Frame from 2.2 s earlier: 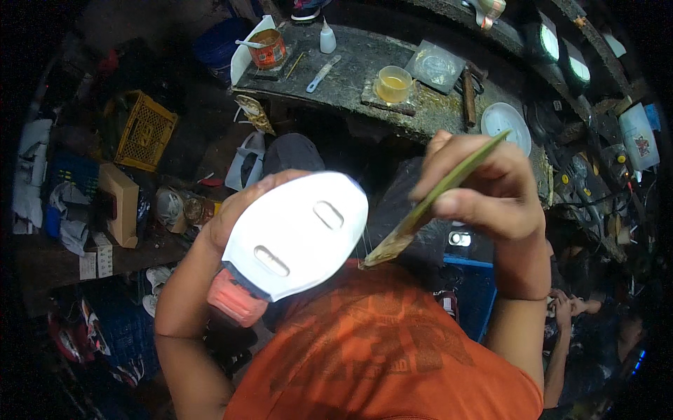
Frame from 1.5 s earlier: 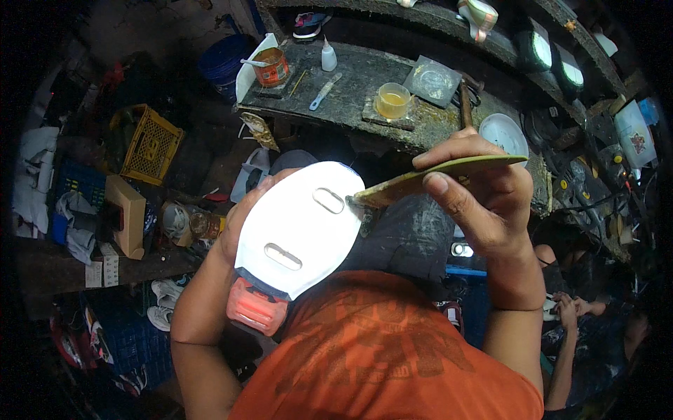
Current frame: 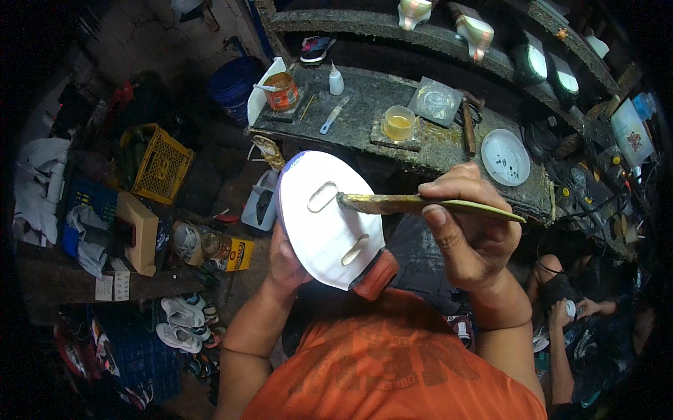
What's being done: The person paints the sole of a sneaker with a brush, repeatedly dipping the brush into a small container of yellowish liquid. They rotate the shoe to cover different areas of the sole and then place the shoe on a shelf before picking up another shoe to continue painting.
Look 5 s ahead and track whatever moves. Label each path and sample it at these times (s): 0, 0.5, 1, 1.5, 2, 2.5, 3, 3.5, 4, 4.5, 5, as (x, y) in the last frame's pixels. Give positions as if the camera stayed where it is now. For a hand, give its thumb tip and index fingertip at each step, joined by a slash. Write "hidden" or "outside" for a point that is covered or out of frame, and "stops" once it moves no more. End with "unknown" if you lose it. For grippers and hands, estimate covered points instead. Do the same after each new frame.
sneaker with white sole and orange heel: (332, 223) (332, 211) (330, 206) (343, 210) (346, 214) (339, 214) (342, 214) (295, 223) (277, 226) (293, 234) (321, 261)
green-handled brush: (429, 205) (421, 223) (426, 234) (415, 218) (423, 217) (426, 219) (407, 241) (444, 106) (421, 104) (434, 107) (405, 190)
left hand: (280, 253)/(309, 182) (317, 264)/(307, 183) (355, 266)/(295, 182) (340, 258)/(312, 181) (341, 260)/(309, 179) (319, 252)/(308, 182) (318, 250)/(312, 184) (250, 190)/(301, 177) (249, 207)/(288, 195) (273, 225)/(298, 225) (315, 242)/(322, 231)
right hand: (420, 214)/(424, 190) (410, 233)/(413, 208) (410, 243)/(416, 218) (402, 229)/(405, 208) (410, 229)/(412, 207) (413, 235)/(419, 213) (399, 253)/(403, 233) (443, 108)/(441, 100) (423, 99)/(422, 100) (433, 109)/(428, 112) (411, 192)/(396, 178)

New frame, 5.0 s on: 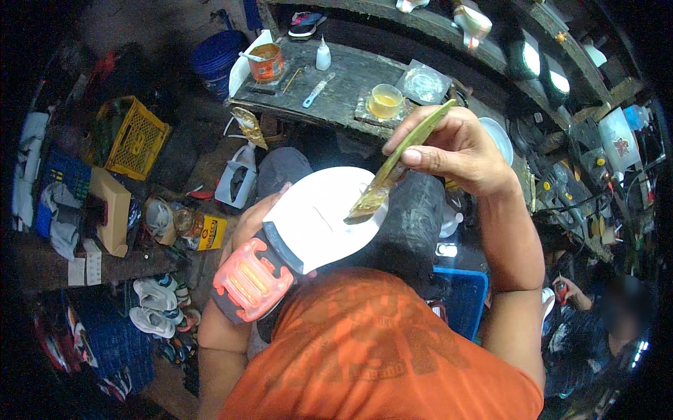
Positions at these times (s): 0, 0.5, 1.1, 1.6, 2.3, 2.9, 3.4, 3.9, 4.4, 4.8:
sneaker with white sole and orange heel: (300, 236) (316, 258) (314, 258) (309, 256) (299, 243) (296, 245) (298, 236) (302, 237) (304, 236) (307, 238)
green-handled brush: (397, 160) (404, 161) (406, 171) (436, 181) (461, 193) (461, 240) (435, 204) (423, 206) (421, 222) (417, 242)
left hand: (295, 215)/(301, 205) (306, 196)/(332, 216) (301, 206)/(322, 210) (298, 250)/(293, 209) (283, 250)/(289, 225) (268, 243)/(288, 236) (273, 207)/(301, 214) (306, 239)/(295, 192) (292, 216)/(295, 197) (303, 234)/(284, 180)
right hand: (404, 161)/(388, 147) (402, 181)/(391, 162) (407, 189)/(394, 171) (447, 192)/(424, 172) (466, 204)/(448, 187) (462, 244)/(446, 220) (438, 213)/(435, 192) (413, 213)/(411, 196) (409, 230)/(405, 213) (400, 252)/(399, 238)

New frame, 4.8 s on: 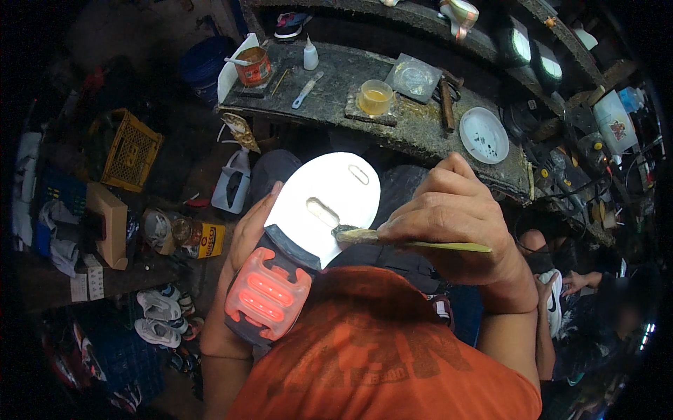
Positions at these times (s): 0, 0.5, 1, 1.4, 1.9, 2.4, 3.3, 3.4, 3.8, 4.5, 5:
sneaker with white sole and orange heel: (303, 240) (302, 235) (310, 233) (306, 237) (263, 209) (271, 200) (333, 195) (330, 184) (340, 198) (349, 225) (353, 228)
green-handled brush: (412, 240) (420, 261) (441, 236) (449, 213) (393, 77) (399, 78) (420, 185) (439, 184) (442, 203) (463, 193) (466, 203)
left hand: (298, 237)/(277, 183) (287, 209)/(305, 205) (277, 206)/(313, 219) (268, 210)/(302, 221) (211, 196)/(250, 187) (221, 177)/(258, 165) (281, 166)/(303, 131) (282, 178)/(291, 131) (292, 194)/(298, 142) (313, 211)/(335, 161) (319, 209)/(340, 162)
right hand: (395, 251)/(393, 237) (411, 264)/(405, 248) (428, 247)/(431, 229) (448, 212)/(441, 198) (385, 82)/(388, 76) (402, 69)/(401, 72) (437, 186)/(439, 162) (454, 189)/(457, 166) (460, 214)/(469, 186) (458, 205)/(472, 177) (455, 215)/(474, 189)

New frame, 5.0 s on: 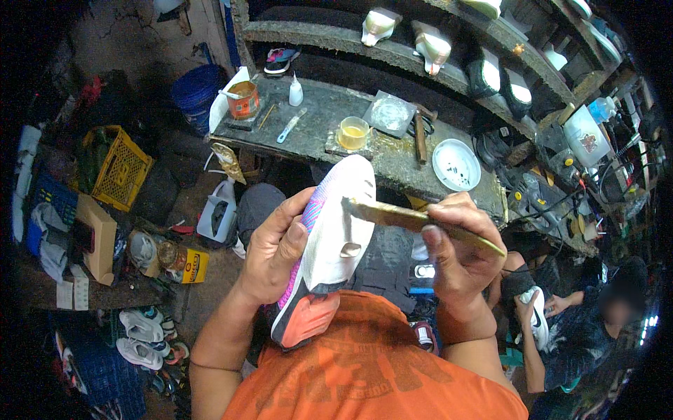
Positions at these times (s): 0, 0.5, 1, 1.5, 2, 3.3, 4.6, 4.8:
sneaker with white sole and orange heel: (328, 249) (330, 251) (333, 250) (327, 247) (327, 248) (300, 223) (290, 219) (293, 214)
green-handled brush: (425, 222) (422, 228) (412, 242) (396, 257) (394, 270) (413, 235) (390, 267) (383, 282)
left hand: (298, 230)/(317, 192) (304, 232)/(320, 192) (306, 226)/(318, 189) (296, 213)/(310, 184) (295, 205)/(312, 179) (263, 247)/(283, 199) (265, 262)/(270, 206) (272, 261)/(269, 202)
right hand: (417, 233)/(431, 208) (415, 237)/(427, 216) (403, 252)/(414, 231) (389, 269)/(397, 252) (387, 283)/(394, 268) (411, 248)/(418, 223) (381, 281)/(379, 258) (376, 287)/(376, 276)

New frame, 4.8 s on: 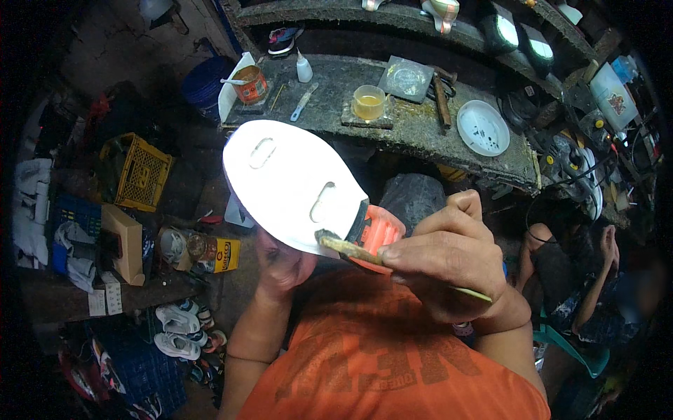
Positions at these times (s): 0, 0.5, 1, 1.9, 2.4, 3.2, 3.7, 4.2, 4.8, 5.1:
sneaker with white sole and orange heel: (307, 195) (300, 191) (296, 207) (349, 195) (464, 202) (494, 214) (493, 207) (506, 182) (510, 187) (493, 186)
green-handled brush: (404, 266) (405, 249) (417, 258) (495, 189) (509, 223) (519, 259) (523, 264) (504, 275) (535, 278) (595, 248)
left hand: (287, 247)/(281, 184) (295, 245)/(285, 190) (325, 251)/(296, 203) (319, 153)/(362, 160) (466, 158)/(484, 181) (502, 172)/(512, 194) (494, 166)/(499, 178) (510, 194)/(485, 153) (511, 221)/(496, 162) (480, 152)/(498, 155)
right hand: (398, 272)/(395, 260) (403, 264)/(390, 243) (403, 274)/(402, 254) (497, 179)/(491, 154) (499, 248)/(502, 213) (510, 256)/(520, 225) (519, 258)/(533, 224) (505, 266)/(519, 221) (529, 262)/(545, 205) (610, 254)/(607, 219)

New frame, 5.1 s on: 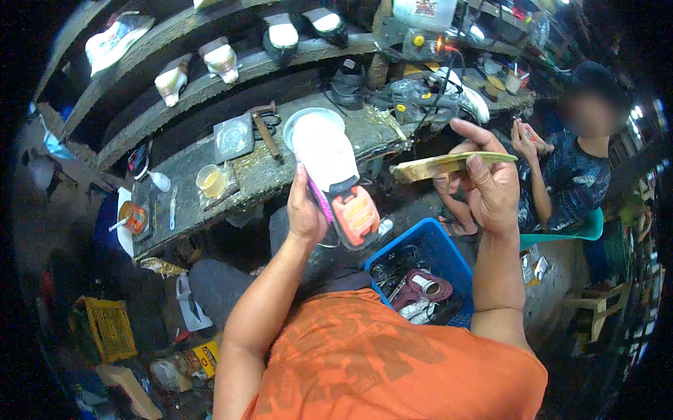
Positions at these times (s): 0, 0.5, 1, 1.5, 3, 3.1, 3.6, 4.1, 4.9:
sneaker with white sole and orange heel: (333, 181) (288, 239) (243, 285) (224, 290) (210, 307) (215, 309) (231, 328) (236, 333) (244, 329)
green-handled brush: (452, 163) (371, 206) (259, 236) (257, 193) (223, 164) (218, 171) (211, 273) (227, 278) (233, 270)
left hand: (298, 164)/(324, 151) (241, 216)/(277, 206) (205, 261)/(234, 250) (187, 276)/(214, 262) (172, 297)/(195, 282) (179, 297)/(201, 285) (200, 294)/(228, 281) (206, 292)/(233, 277) (213, 283)/(242, 277)
right hand: (471, 156)/(452, 123) (373, 216)/(372, 198) (269, 240)/(248, 232) (267, 194)/(255, 187) (220, 155)/(220, 159) (219, 161)/(215, 166) (212, 273)/(205, 263) (235, 285)/(215, 276) (240, 281)/(223, 269)

